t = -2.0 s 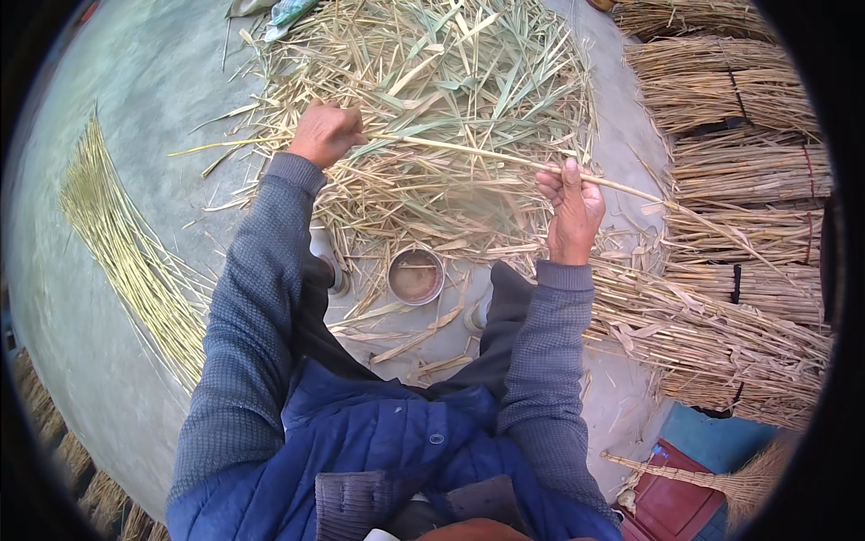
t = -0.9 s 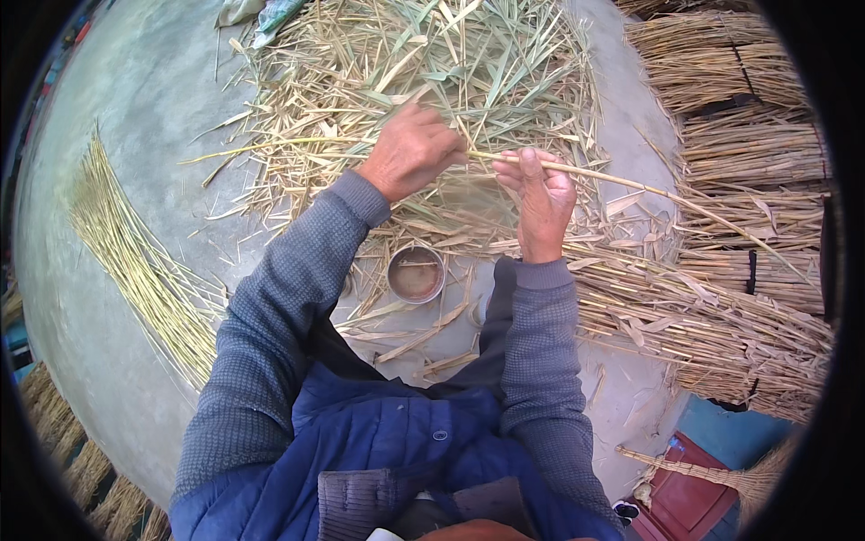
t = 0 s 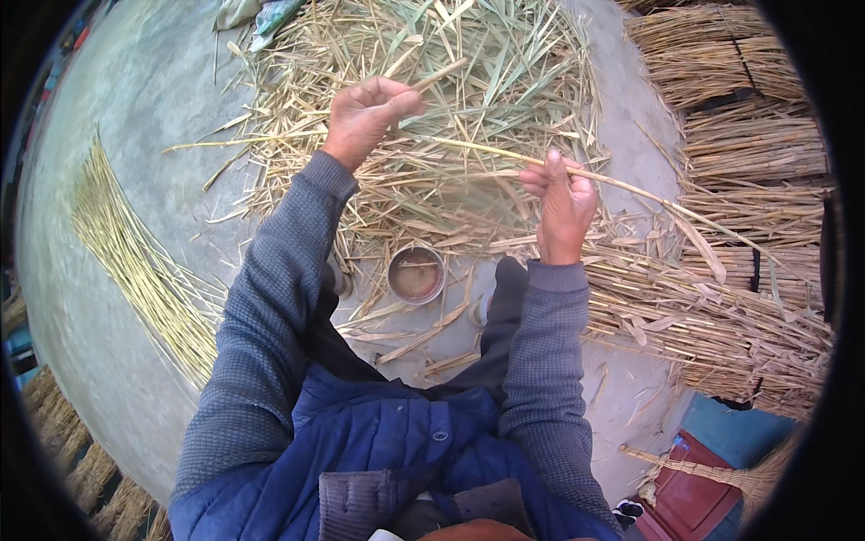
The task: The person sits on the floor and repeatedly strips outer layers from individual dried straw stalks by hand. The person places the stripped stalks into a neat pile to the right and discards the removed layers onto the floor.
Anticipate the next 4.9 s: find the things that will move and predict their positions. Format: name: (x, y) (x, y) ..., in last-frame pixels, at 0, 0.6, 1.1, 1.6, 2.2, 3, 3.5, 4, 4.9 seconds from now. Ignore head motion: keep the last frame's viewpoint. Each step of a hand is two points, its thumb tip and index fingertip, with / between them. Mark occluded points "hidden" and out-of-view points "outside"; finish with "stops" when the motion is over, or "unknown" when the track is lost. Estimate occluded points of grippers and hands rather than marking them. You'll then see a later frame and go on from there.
long dried straw stalk: (473, 146) (481, 145) (494, 148) (473, 142) (477, 144) (479, 141) (482, 153) (469, 148) (475, 154)
left hand: (413, 103)/(409, 100) (378, 119)/(374, 106) (418, 118)/(404, 99) (405, 136)/(397, 126) (453, 140)/(448, 139) (423, 133)/(409, 128) (459, 127)/(449, 122) (444, 120)/(434, 107) (470, 126)/(461, 128)
right hand: (557, 153)/(547, 157) (556, 152)/(551, 152) (534, 150)/(530, 148) (565, 153)/(547, 159) (560, 157)/(540, 157) (582, 162)/(567, 164) (559, 156)/(540, 165) (544, 157)/(534, 159) (559, 163)/(541, 165)

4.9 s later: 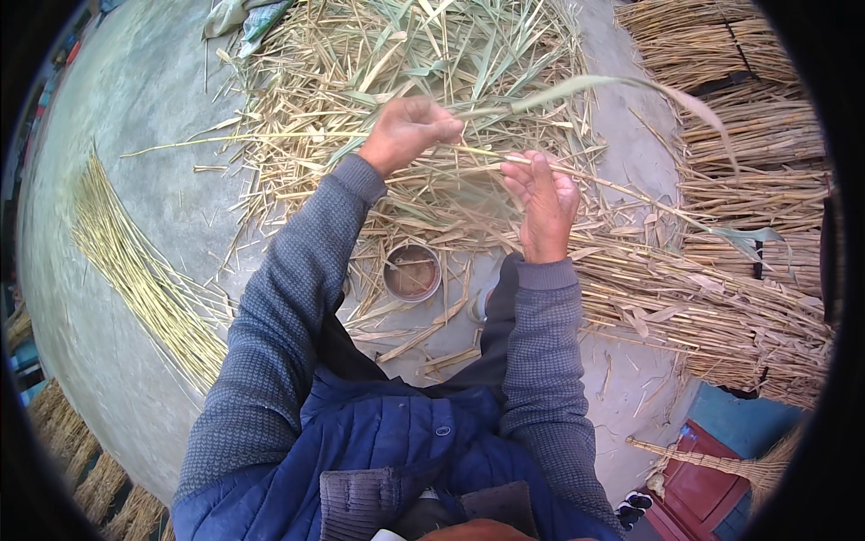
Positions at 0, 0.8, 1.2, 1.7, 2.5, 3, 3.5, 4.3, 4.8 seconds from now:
long dried straw stalk: (459, 149) (446, 137) (436, 138) (435, 142) (418, 135) (418, 135) (417, 144) (399, 144) (397, 157)
left hand: (452, 120)/(444, 123) (467, 145)/(458, 139) (455, 152)/(446, 142) (451, 126)/(443, 125) (465, 147)/(456, 141) (470, 141)/(462, 138) (465, 136)/(456, 124) (479, 159)/(469, 153) (454, 126)/(450, 127)

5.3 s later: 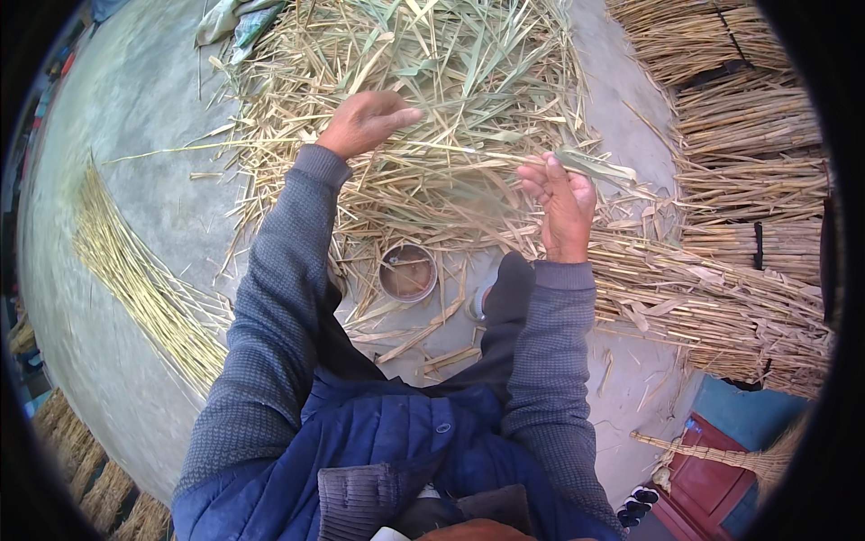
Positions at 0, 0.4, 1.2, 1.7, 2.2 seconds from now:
long dried straw stalk: (378, 145) (379, 150) (360, 149) (367, 161) (358, 145)
left hand: (423, 120)/(407, 121) (424, 116)/(417, 120) (478, 166)/(467, 148) (474, 142)/(468, 141) (470, 141)/(460, 120)

